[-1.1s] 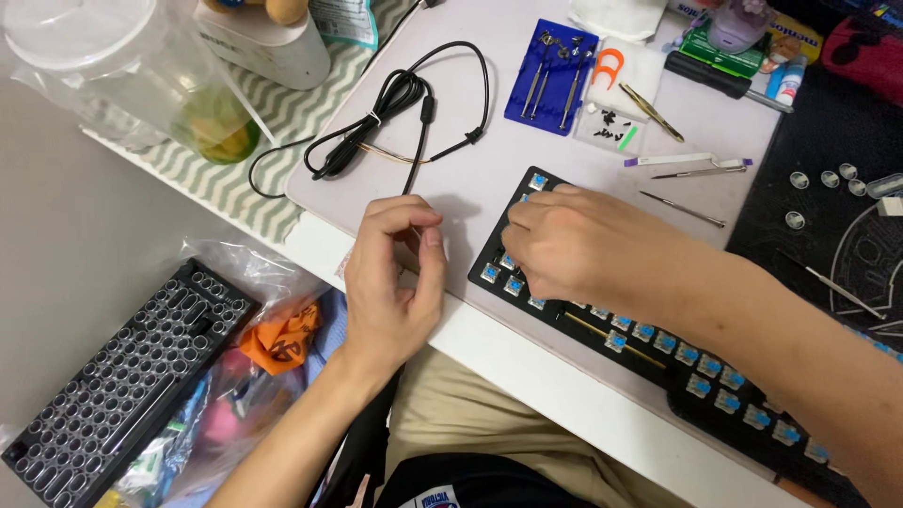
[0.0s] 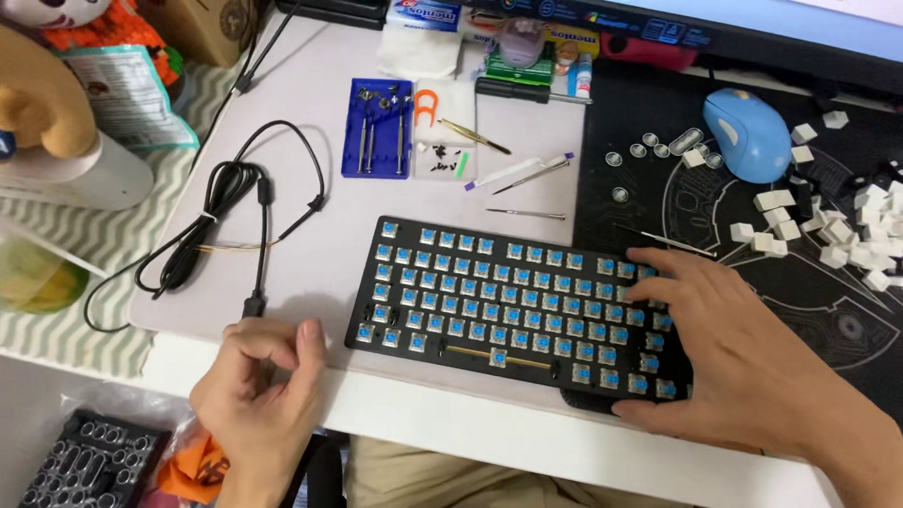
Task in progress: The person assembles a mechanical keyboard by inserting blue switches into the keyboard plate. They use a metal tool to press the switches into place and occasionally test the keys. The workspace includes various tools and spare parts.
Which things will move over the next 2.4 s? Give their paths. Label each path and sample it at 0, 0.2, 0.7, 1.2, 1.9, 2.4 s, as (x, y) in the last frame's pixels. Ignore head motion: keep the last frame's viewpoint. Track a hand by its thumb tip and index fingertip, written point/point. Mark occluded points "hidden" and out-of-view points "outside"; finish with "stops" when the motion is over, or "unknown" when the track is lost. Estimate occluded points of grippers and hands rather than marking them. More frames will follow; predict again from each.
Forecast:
small silver precision screwdriver: (526, 213) (526, 213) (526, 213) (526, 213) (564, 207) (733, 313)
left hand: (314, 323)/(297, 370) (298, 322)/(289, 374) (296, 326)/(285, 394) (290, 332)/(267, 415) (398, 370)/(383, 358) (464, 387)/(452, 374)
right hand: (620, 414)/(630, 300) (619, 410)/(623, 292) (607, 404)/(607, 283) (537, 213)/(536, 199) (583, 216)/(570, 209) (733, 311)/(711, 312)

